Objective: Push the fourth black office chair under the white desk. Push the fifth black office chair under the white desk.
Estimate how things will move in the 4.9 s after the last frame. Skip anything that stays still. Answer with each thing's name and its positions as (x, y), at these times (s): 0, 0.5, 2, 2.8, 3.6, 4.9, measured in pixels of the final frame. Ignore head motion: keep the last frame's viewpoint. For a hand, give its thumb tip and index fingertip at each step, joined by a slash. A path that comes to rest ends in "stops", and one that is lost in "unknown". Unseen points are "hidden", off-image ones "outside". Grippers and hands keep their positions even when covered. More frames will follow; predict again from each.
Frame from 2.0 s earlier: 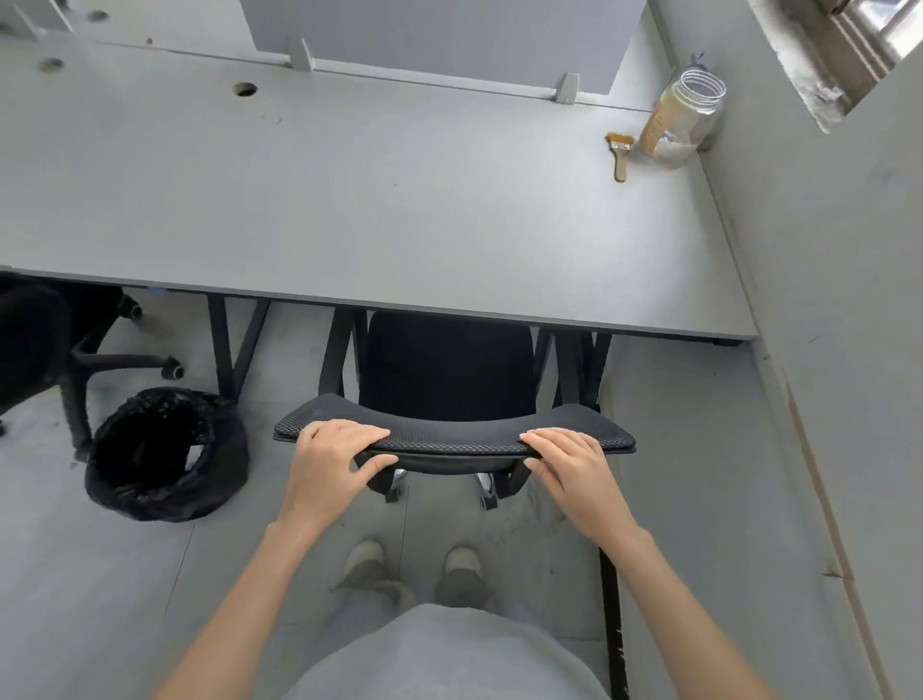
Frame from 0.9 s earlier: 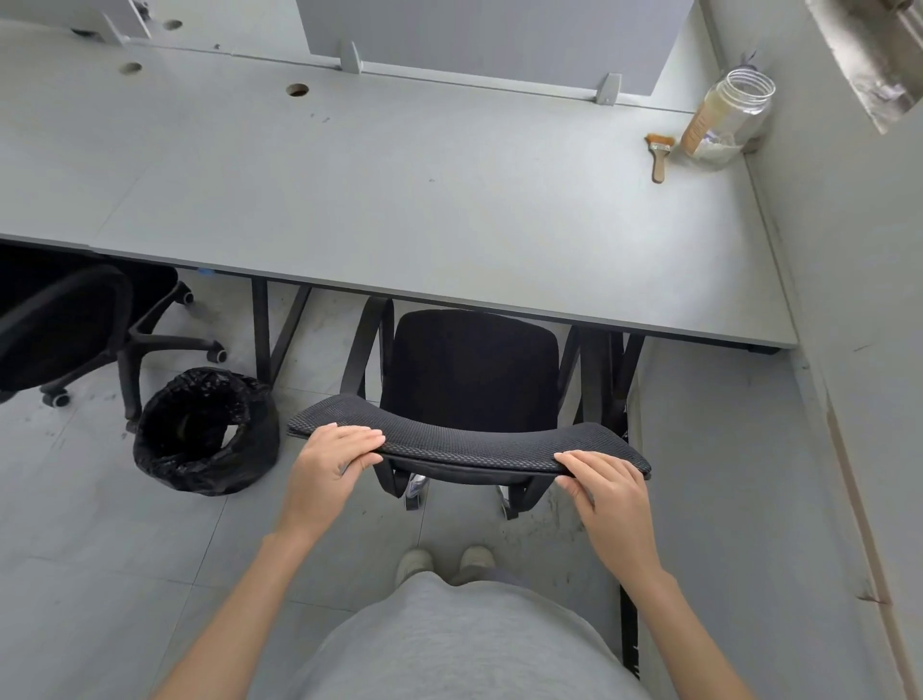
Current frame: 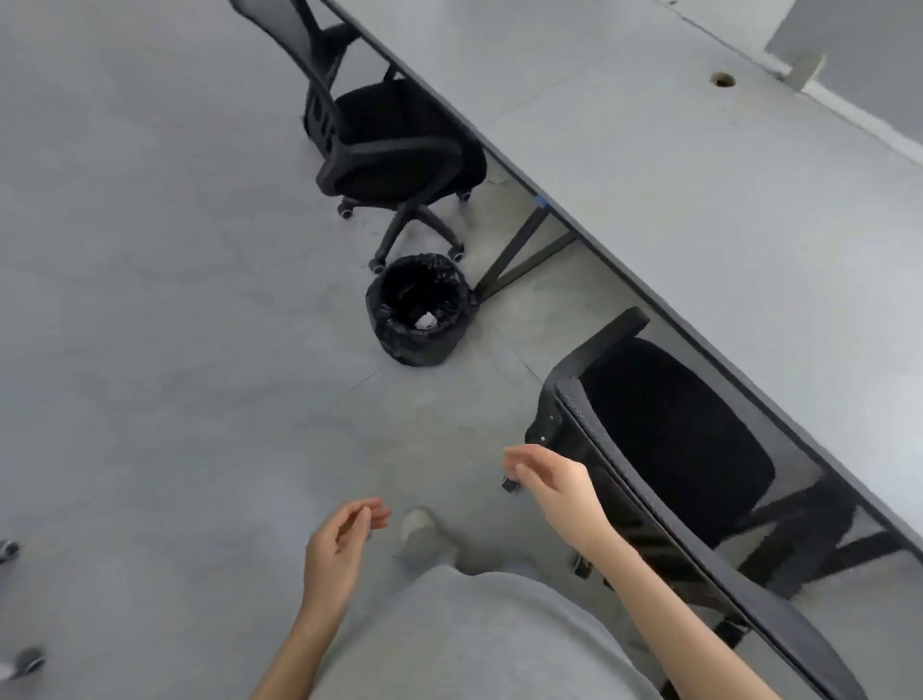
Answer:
black mesh office chair: (382, 141) (382, 141) (382, 141) (365, 142) (340, 134) (301, 123)
left hand: (363, 510)/(382, 507) (230, 374)/(241, 362) (52, 14)/(58, 1) outside outside outside
right hand: (520, 468)/(502, 456) (399, 371)/(382, 364) (158, 17)/(148, 13) outside outside/(197, 6) outside/(168, 19)

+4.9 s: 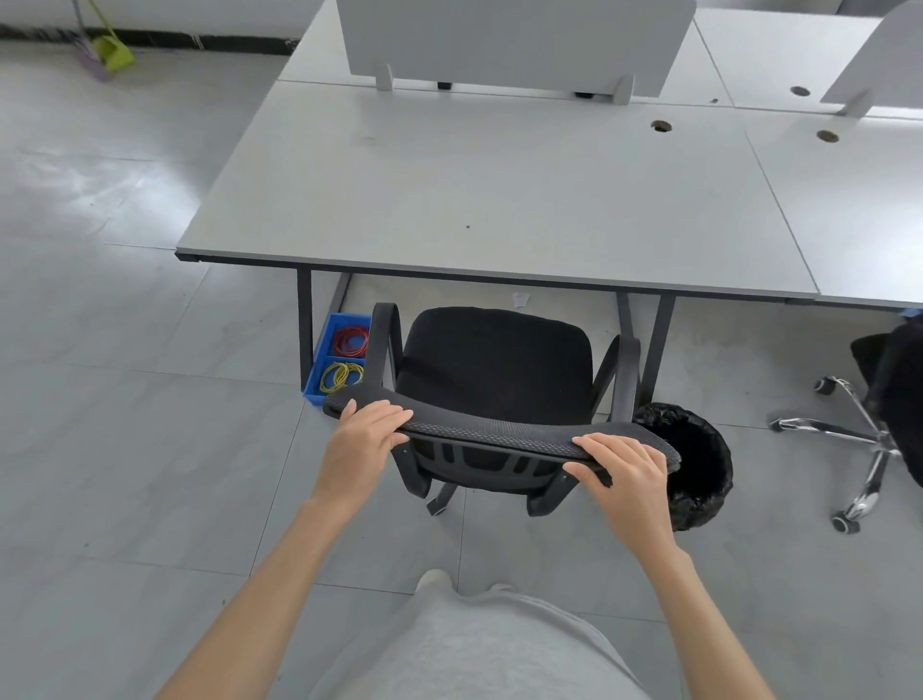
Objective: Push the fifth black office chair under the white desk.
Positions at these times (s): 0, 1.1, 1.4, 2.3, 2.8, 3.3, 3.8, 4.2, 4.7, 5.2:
left hand: (398, 440)/(403, 412) (218, 614)/(232, 586) (66, 562)/(79, 535) outside outside (60, 26)/(69, 19) outside outside outside outside
right hand: (569, 458)/(577, 445) (352, 517)/(337, 500) (270, 497)/(255, 493) outside (94, 125)/(88, 116) outside outside outside outside outside

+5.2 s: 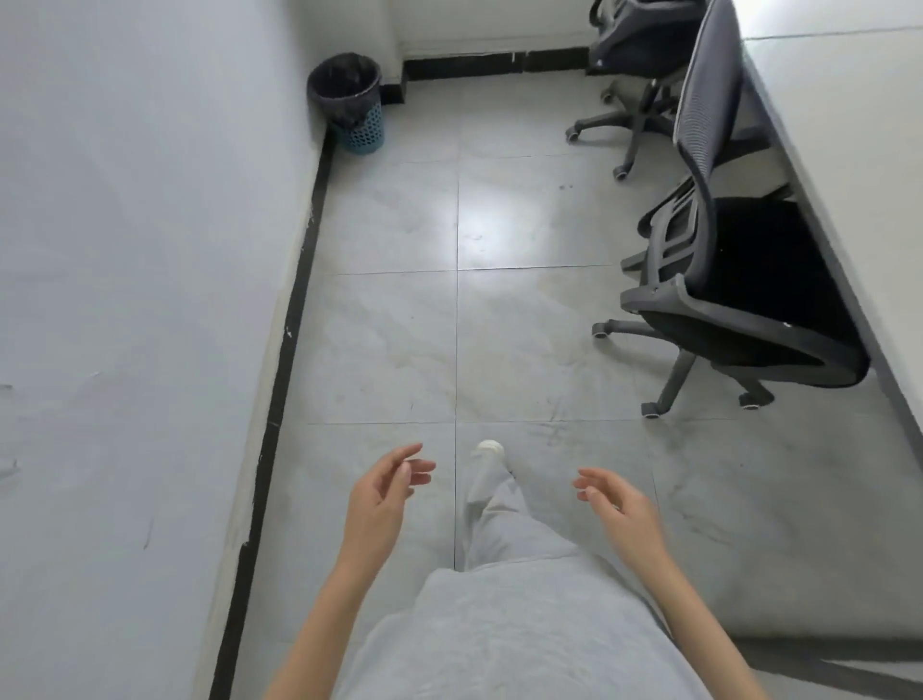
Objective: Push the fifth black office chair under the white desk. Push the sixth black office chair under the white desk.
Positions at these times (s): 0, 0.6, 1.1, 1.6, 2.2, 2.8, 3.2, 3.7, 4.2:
black mesh office chair: (728, 281) (728, 281) (712, 223) (707, 231) (710, 248) (713, 295) (717, 311) (721, 355) (726, 376)
left hand: (405, 465)/(425, 449) (470, 187)/(488, 180) (658, 45)/(679, 46) (696, 51)/(717, 52) (688, 82)/(694, 85) (692, 164)/(697, 157) (679, 179)/(694, 165) (671, 212)/(689, 195) (698, 202)/(695, 215)
right hand: (586, 491)/(574, 473) (600, 193)/(596, 178) (694, 91)/(717, 86) (673, 123)/(700, 106) (677, 152)/(689, 170) (735, 263)/(754, 272) (715, 271)/(732, 287) (711, 301)/(721, 327) (712, 369)/(735, 382)

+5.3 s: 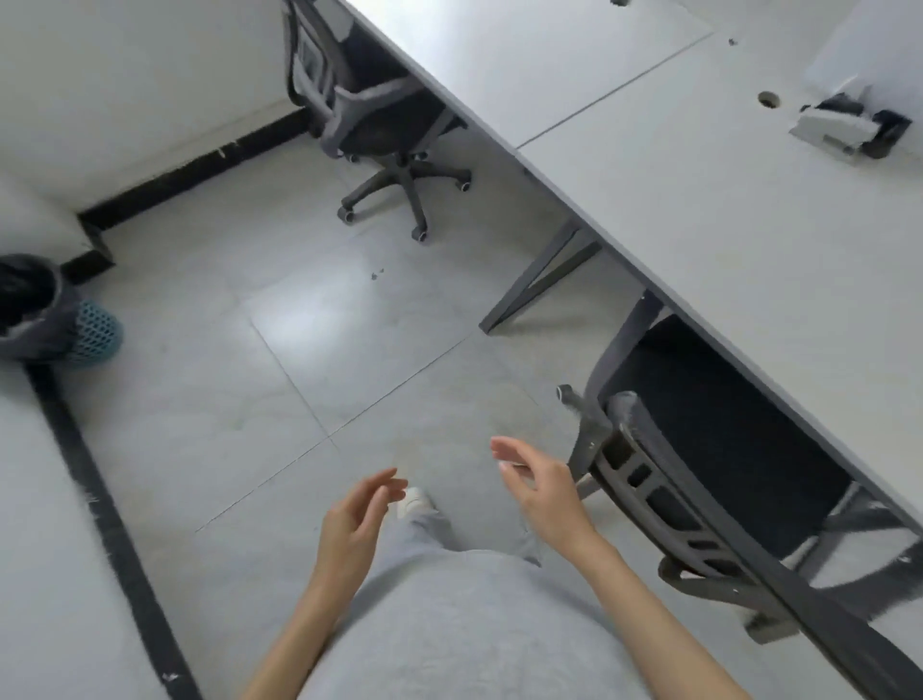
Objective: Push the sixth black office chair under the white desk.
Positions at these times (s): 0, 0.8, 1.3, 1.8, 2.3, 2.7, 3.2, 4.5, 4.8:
black mesh office chair: (372, 101) (372, 101) (372, 101) (372, 101) (359, 121) (364, 124) (351, 129) (358, 134) (359, 138)
left hand: (383, 487)/(400, 471) (116, 225)/(124, 212) outside/(3, 77) outside outside outside outside outside outside
right hand: (502, 465)/(488, 445) (229, 145)/(219, 144) (125, 52)/(117, 51) outside outside outside outside outside/(237, 2) (250, 32)/(265, 22)

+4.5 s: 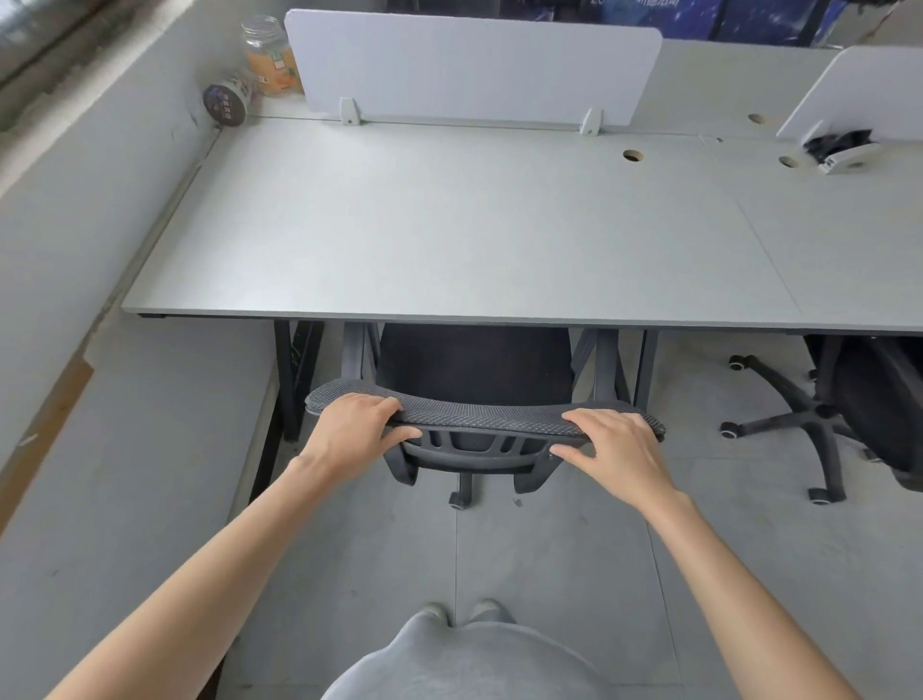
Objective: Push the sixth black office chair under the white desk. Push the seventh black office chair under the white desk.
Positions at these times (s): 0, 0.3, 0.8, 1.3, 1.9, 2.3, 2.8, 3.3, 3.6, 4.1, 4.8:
black mesh office chair: (479, 401) (480, 404) (478, 412) (490, 439) (477, 390) (482, 383) (482, 380) (613, 371) stops
left hand: (420, 429)/(387, 422) (458, 448)/(423, 443) (413, 499)/(387, 504) (426, 528)/(429, 511) (415, 385)/(416, 370) (422, 346)/(421, 330) (427, 334)/(426, 328) (533, 442)/(550, 450) (714, 538)/(746, 554) outside outside
right hand: (555, 444)/(569, 420) (608, 436)/(602, 412) (628, 492)/(607, 471) (647, 559)/(618, 515) (583, 385)/(564, 365) (580, 345)/(561, 327) (577, 338)/(561, 329) (636, 516)/(639, 491) outside outside outside

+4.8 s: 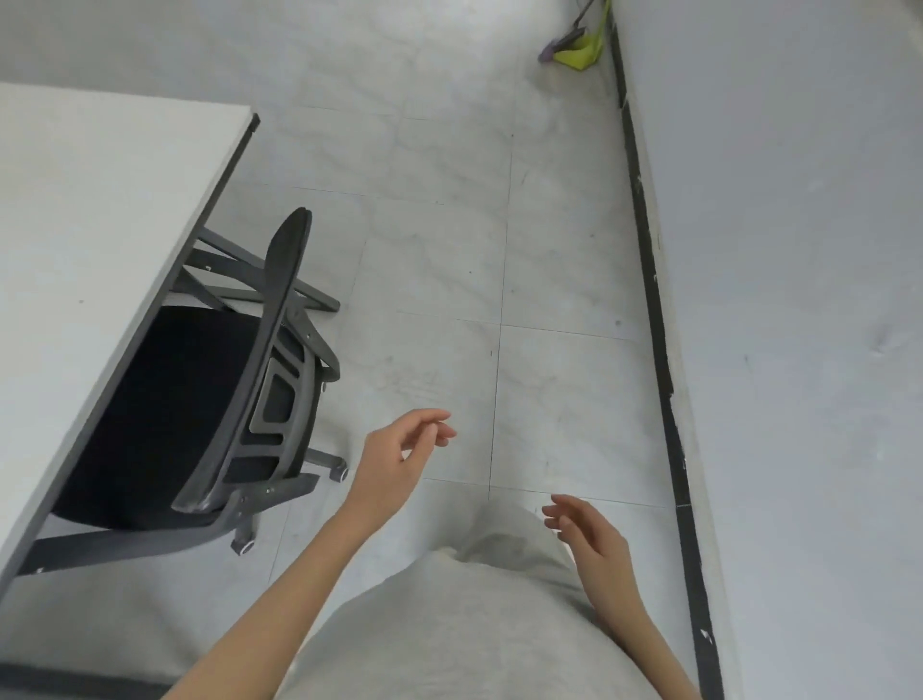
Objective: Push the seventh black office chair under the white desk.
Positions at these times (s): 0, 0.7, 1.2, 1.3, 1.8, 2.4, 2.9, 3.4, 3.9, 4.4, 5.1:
black mesh office chair: (202, 411) (202, 411) (238, 421) (241, 422) (239, 423) (236, 419) (315, 411) (302, 427) (268, 415) (255, 396) (231, 404)
left hand: (430, 428)/(452, 419) (294, 367)/(282, 347) (263, 385)/(248, 394) (263, 386)/(251, 395) (245, 391)/(236, 383) (276, 412)/(277, 411) (393, 409)/(391, 413) (333, 491)/(338, 483) (314, 421)/(313, 420) (254, 358)/(253, 360) (147, 365)/(143, 360)
right hand: (561, 524)/(547, 505) (326, 242)/(302, 238) (303, 296)/(284, 301) (302, 295)/(281, 300) (314, 272)/(298, 276) (330, 292)/(315, 297) (423, 285)/(404, 291) (430, 361)/(403, 366) (385, 319)/(360, 315) (310, 260)/(287, 259) (240, 274)/(209, 267)

